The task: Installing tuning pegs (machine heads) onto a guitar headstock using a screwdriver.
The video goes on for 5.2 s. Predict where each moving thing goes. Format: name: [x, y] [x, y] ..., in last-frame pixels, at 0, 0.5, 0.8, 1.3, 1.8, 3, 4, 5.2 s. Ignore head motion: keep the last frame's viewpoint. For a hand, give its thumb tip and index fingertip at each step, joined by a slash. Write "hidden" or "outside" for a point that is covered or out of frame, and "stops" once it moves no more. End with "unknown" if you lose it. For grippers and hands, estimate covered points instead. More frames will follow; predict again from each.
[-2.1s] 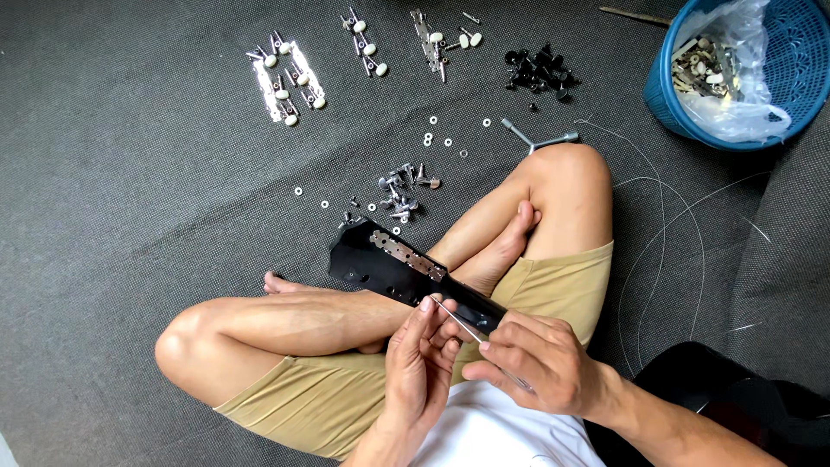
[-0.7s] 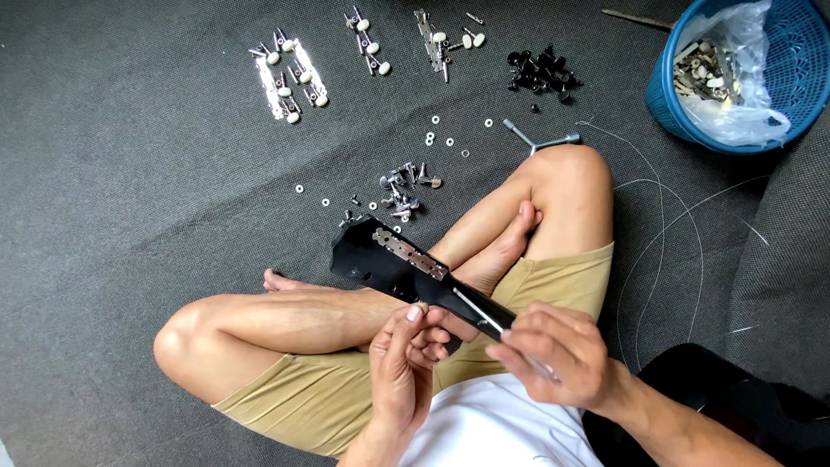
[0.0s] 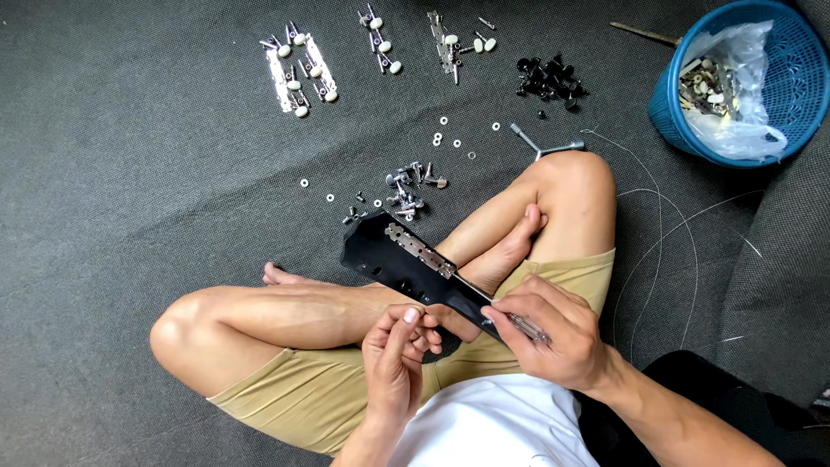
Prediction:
small screwdriver with clear and red handle: [503, 311] [498, 305] [492, 303] [490, 311] [484, 306] [476, 302] [486, 365] [436, 272]
left hand: [412, 314]/[421, 318] [424, 315]/[431, 318] [447, 315]/[453, 319] [471, 318]/[476, 319] [450, 312]/[451, 306] [412, 327]/[414, 324] [359, 311]/[366, 316] [299, 196]/[308, 189]
right hand: [488, 308]/[496, 307] [499, 312]/[525, 320] [496, 317]/[500, 306] [494, 320]/[485, 292] [488, 316]/[488, 309] [455, 294]/[456, 298] [450, 349]/[442, 337] [413, 251]/[437, 276]

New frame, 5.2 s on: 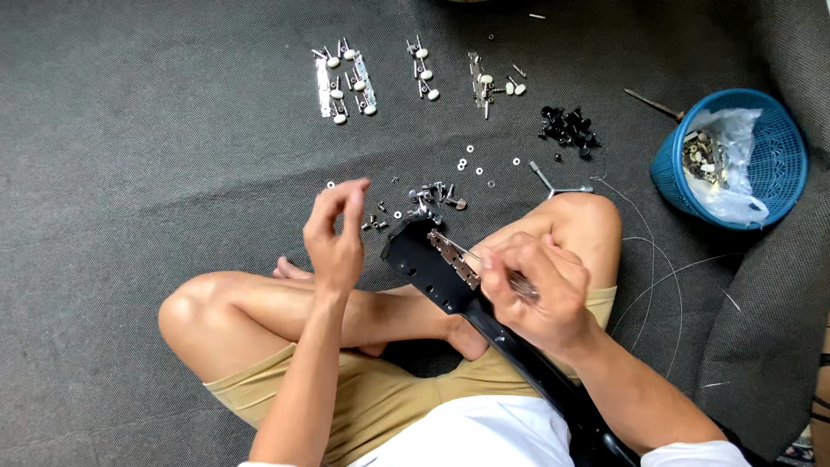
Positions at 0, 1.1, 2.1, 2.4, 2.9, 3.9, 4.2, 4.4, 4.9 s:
small screwdriver with clear and red handle: [499, 270] [488, 270] [485, 282] [484, 286] [506, 244] [515, 226] [536, 228] [532, 232] [547, 235]
metal tuner mounting plate: [454, 258] [453, 262] [465, 244] [469, 239] [455, 243] hidden hidden hidden [365, 220]
black guitar: [497, 333] [493, 343] [491, 345] [504, 347] [516, 354] [500, 333] stops
left hand: [358, 189]/[366, 185] [423, 237]/[432, 231] [427, 239]/[433, 226] [428, 240]/[437, 231] [430, 238]/[437, 237] [410, 250]/[413, 237] [409, 251]/[408, 242] [407, 248]/[404, 243] [372, 232]/[368, 222]
right hand: [482, 248]/[498, 275] [450, 248]/[501, 272] [470, 267]/[444, 246] [498, 269]/[495, 261] [472, 248]/[464, 242] [487, 222]/[479, 224] [507, 221]/[497, 223] [503, 226]/[494, 228] [514, 228]/[504, 228]

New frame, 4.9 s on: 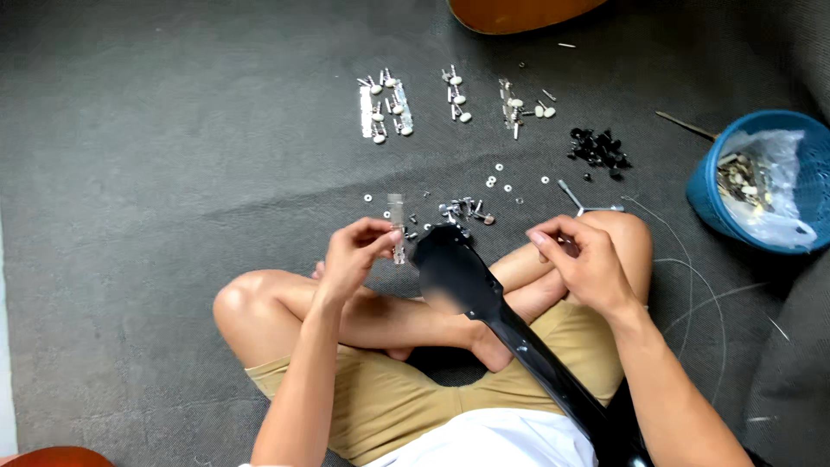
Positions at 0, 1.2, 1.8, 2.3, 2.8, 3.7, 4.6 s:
small screwdriver with clear and red handle: [567, 244] [506, 316] [541, 292] [546, 291] [556, 274] [551, 309] [541, 311]
metal tuner mounting plate: [397, 230] [456, 267] [484, 255] [488, 256] [482, 263] stops
left hand: [402, 239]/[399, 230] [465, 288]/[454, 287] [443, 280]/[439, 270] [451, 271]/[448, 256] [469, 247]/[472, 229] stops
right hand: [535, 238]/[525, 237] [480, 301]/[484, 294] [500, 282]/[500, 286] [506, 275]/[505, 279] [534, 281]/[525, 262] [563, 321]/[551, 310] [556, 331]/[544, 310]

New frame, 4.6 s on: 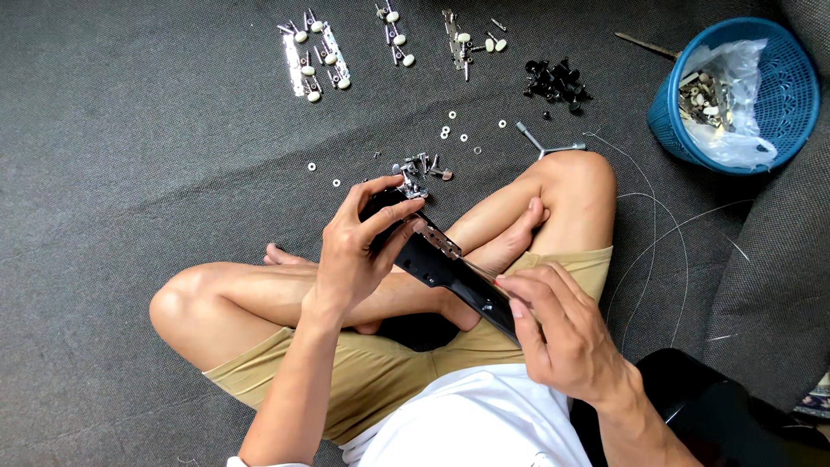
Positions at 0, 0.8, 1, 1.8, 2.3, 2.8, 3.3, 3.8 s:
left hand: [417, 222]/[421, 199] [447, 262]/[461, 250] [452, 256]/[460, 253] [458, 271]/[446, 258] [448, 257]/[446, 256] [449, 261]/[445, 257] [448, 264]/[446, 255] [441, 270]/[446, 251]
right hand: [515, 301]/[502, 280] [501, 307]/[493, 295] [504, 304]/[495, 294] [514, 297]/[506, 296] [498, 305]/[494, 295] [494, 298]/[520, 300] [493, 307]/[507, 305] [504, 301]/[517, 299]

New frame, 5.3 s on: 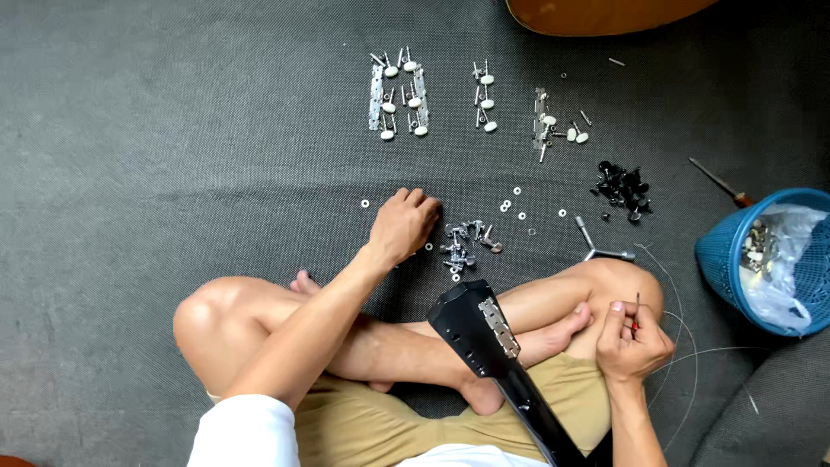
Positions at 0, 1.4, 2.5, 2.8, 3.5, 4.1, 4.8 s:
small screwdriver with clear and red handle: [635, 324] outside [556, 452] [561, 432] [550, 406] [542, 397] [551, 399]
metal tuner mounting plate: [499, 327] [499, 327] [499, 327] [499, 327] [512, 354] [517, 367] [529, 393]
tiny screw: hidden [470, 419] [492, 394] [508, 364] hidden hidden hidden
left hand: [436, 216]/[435, 204] [461, 416]/[457, 395] [486, 390]/[479, 361] [495, 361]/[499, 348] [465, 390]/[502, 337] [455, 378]/[503, 341] [467, 385]/[484, 333]
right hand: [619, 303]/[618, 311] outside outside/[556, 446] [566, 454]/[563, 436] [562, 424]/[554, 416] [552, 416]/[544, 407] [562, 413]/[569, 417]

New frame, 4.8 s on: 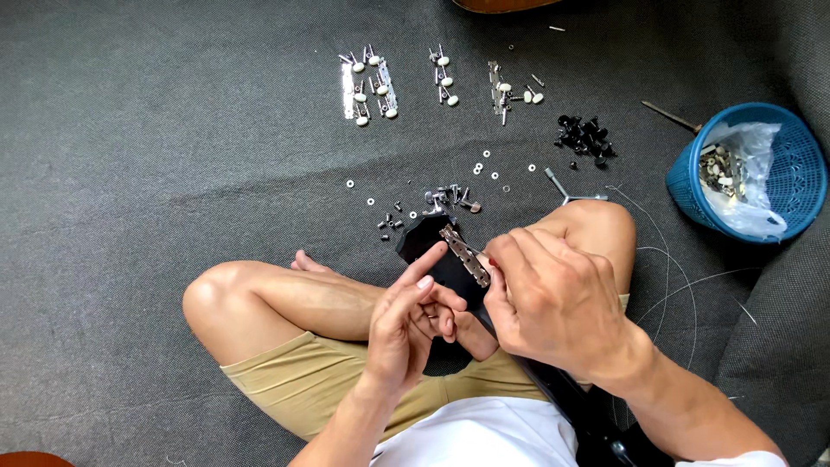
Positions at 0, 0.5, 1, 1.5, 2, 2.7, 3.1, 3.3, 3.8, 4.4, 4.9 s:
small screwdriver with clear and red handle: [484, 257] [484, 254] [499, 258] [509, 266] [514, 273] [518, 269] [497, 261] [500, 263] [494, 256] [481, 252] [476, 253]
black guitar: [482, 313] [492, 325] [500, 327] [501, 327] [502, 327] [507, 331] [507, 331] [506, 330] [504, 329] [498, 326] [494, 326]
left hand: [428, 282]/[444, 248] [430, 240]/[432, 229] [443, 229]/[445, 219] [454, 229]/[454, 224] [448, 232]/[456, 228] [442, 230]/[460, 230] [449, 234]/[460, 233] [460, 241]/[465, 236] [464, 248]/[462, 229] [456, 248]/[453, 225] [454, 241]/[454, 221]
right hand: [496, 267]/[500, 267] [497, 263]/[498, 266] [508, 265]/[506, 268] [517, 274]/[520, 280] [523, 278]/[521, 281] [528, 275]/[527, 276] [509, 273]/[507, 277] [507, 276]/[509, 280] [508, 271]/[507, 268] [493, 261]/[491, 259] [491, 261]/[487, 259]

